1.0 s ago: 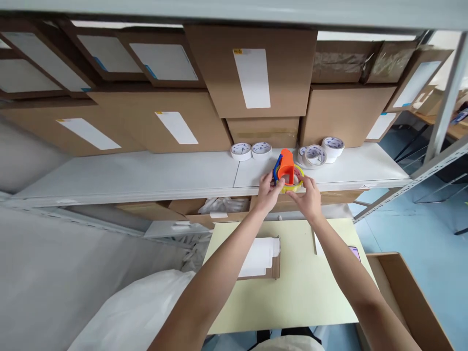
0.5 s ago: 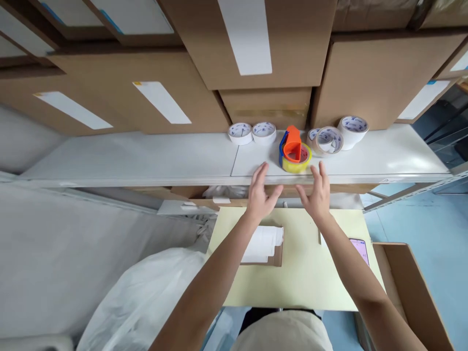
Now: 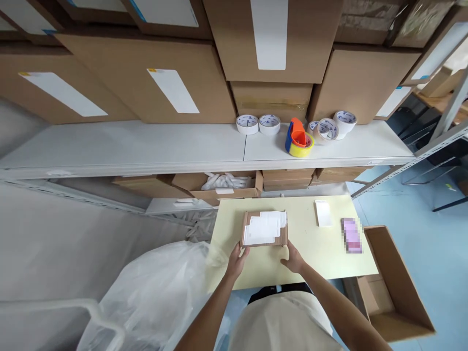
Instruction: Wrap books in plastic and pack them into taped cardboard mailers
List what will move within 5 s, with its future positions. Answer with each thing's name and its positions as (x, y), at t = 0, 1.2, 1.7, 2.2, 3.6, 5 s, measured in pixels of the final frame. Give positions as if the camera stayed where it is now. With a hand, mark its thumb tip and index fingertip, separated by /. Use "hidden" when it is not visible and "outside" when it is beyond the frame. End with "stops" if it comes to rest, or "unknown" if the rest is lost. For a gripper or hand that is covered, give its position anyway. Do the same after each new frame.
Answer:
taped cardboard mailer: (265, 229) (275, 247) (270, 249) stops
white shipping label: (323, 213) (323, 213) (323, 213) (324, 211) (337, 197) (325, 222)
left hand: (247, 245)/(245, 238) (275, 272)/(272, 246) (292, 251)/(289, 237) (321, 234)/(316, 229) (335, 214)/(330, 202) (320, 205)/(312, 210)
right hand: (283, 259)/(282, 236) (280, 277)/(281, 247) (308, 247)/(308, 231) (327, 230)/(318, 222) (323, 212)/(320, 216) (331, 228)/(334, 210)

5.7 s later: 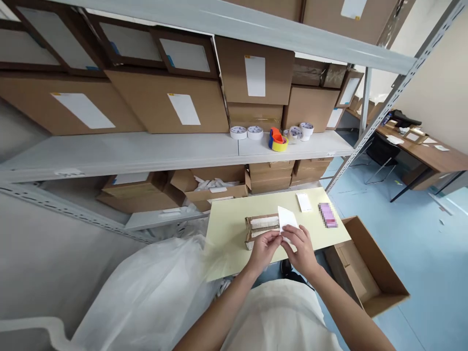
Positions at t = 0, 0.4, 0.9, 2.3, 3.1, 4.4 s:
white shipping label: (288, 222) (284, 245) (277, 240) (262, 211) (243, 215) (249, 218)
left hand: (285, 237)/(285, 237) (277, 244)/(278, 248) (273, 236)/(274, 244) (208, 221)/(209, 229) unknown
right hand: (284, 242)/(280, 235) (281, 247)/(280, 241) (277, 242)/(274, 238) (276, 204)/(278, 211) (255, 220)/(257, 225) (266, 218)/(266, 221)

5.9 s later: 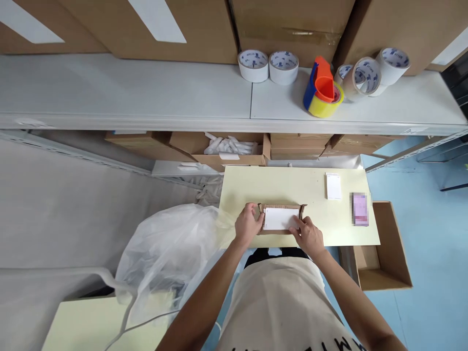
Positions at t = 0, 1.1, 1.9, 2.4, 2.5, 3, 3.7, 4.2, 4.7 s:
taped cardboard mailer: (281, 218) (279, 214) (286, 204) (289, 215) (291, 214) (337, 233) (373, 250) (361, 243) (361, 243)
white shipping label: (281, 218) (282, 220) (282, 217) (288, 231) (295, 232) (393, 266) (463, 292) (437, 261) hidden
left hand: (262, 214)/(258, 207) (272, 230)/(272, 209) (268, 218)/(265, 211) (275, 230)/(273, 219) (281, 231)/(279, 220) (380, 254)/(370, 236) (433, 279)/(438, 259) (408, 262)/(410, 254) (326, 262)/(315, 244)
right hand: (292, 227)/(292, 218) (292, 231)/(292, 213) (298, 225)/(302, 216) (304, 235)/(308, 228) (314, 239)/(316, 232) (406, 282)/(401, 274) (452, 311)/(455, 305) (416, 281)/(404, 265) (368, 258)/(357, 243)

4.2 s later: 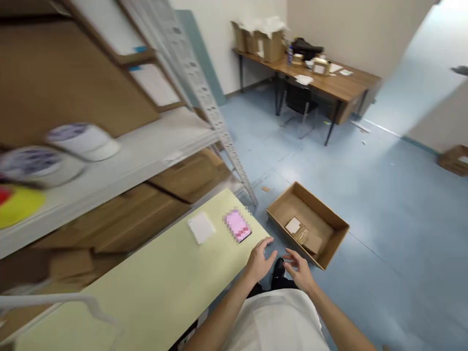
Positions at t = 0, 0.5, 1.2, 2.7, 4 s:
left hand: (272, 251)/(273, 240) outside outside unknown
right hand: (283, 263)/(283, 250) (174, 326)/(183, 305) outside unknown

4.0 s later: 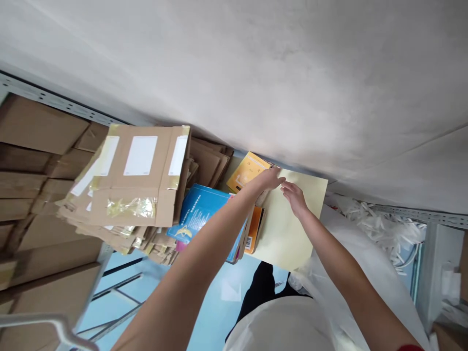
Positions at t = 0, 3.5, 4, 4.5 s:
orange paperback book: (249, 174) (285, 243) (278, 261) outside
left hand: (282, 178)/(280, 171) (268, 274)/(274, 252) (260, 278)/(263, 265) outside

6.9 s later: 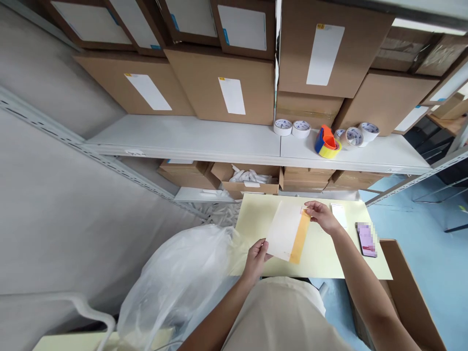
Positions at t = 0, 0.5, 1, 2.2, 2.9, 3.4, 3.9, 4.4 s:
orange paperback book: (288, 232) (292, 238) (293, 242) (304, 230) (285, 223) (266, 222) (262, 219) (258, 213)
left hand: (269, 241)/(272, 244) (275, 258)/(276, 255) (271, 258)/(274, 252) (296, 243)/(295, 242) (269, 241)/(270, 228) (252, 239)/(256, 226) (249, 236)/(251, 225) (247, 234)/(247, 221)
right hand: (305, 209)/(305, 206) (310, 214)/(311, 211) (315, 214)/(310, 210) (322, 235)/(315, 229) (298, 228)/(300, 225) (275, 226)/(276, 222) (270, 234)/(270, 225) (265, 231)/(264, 221)

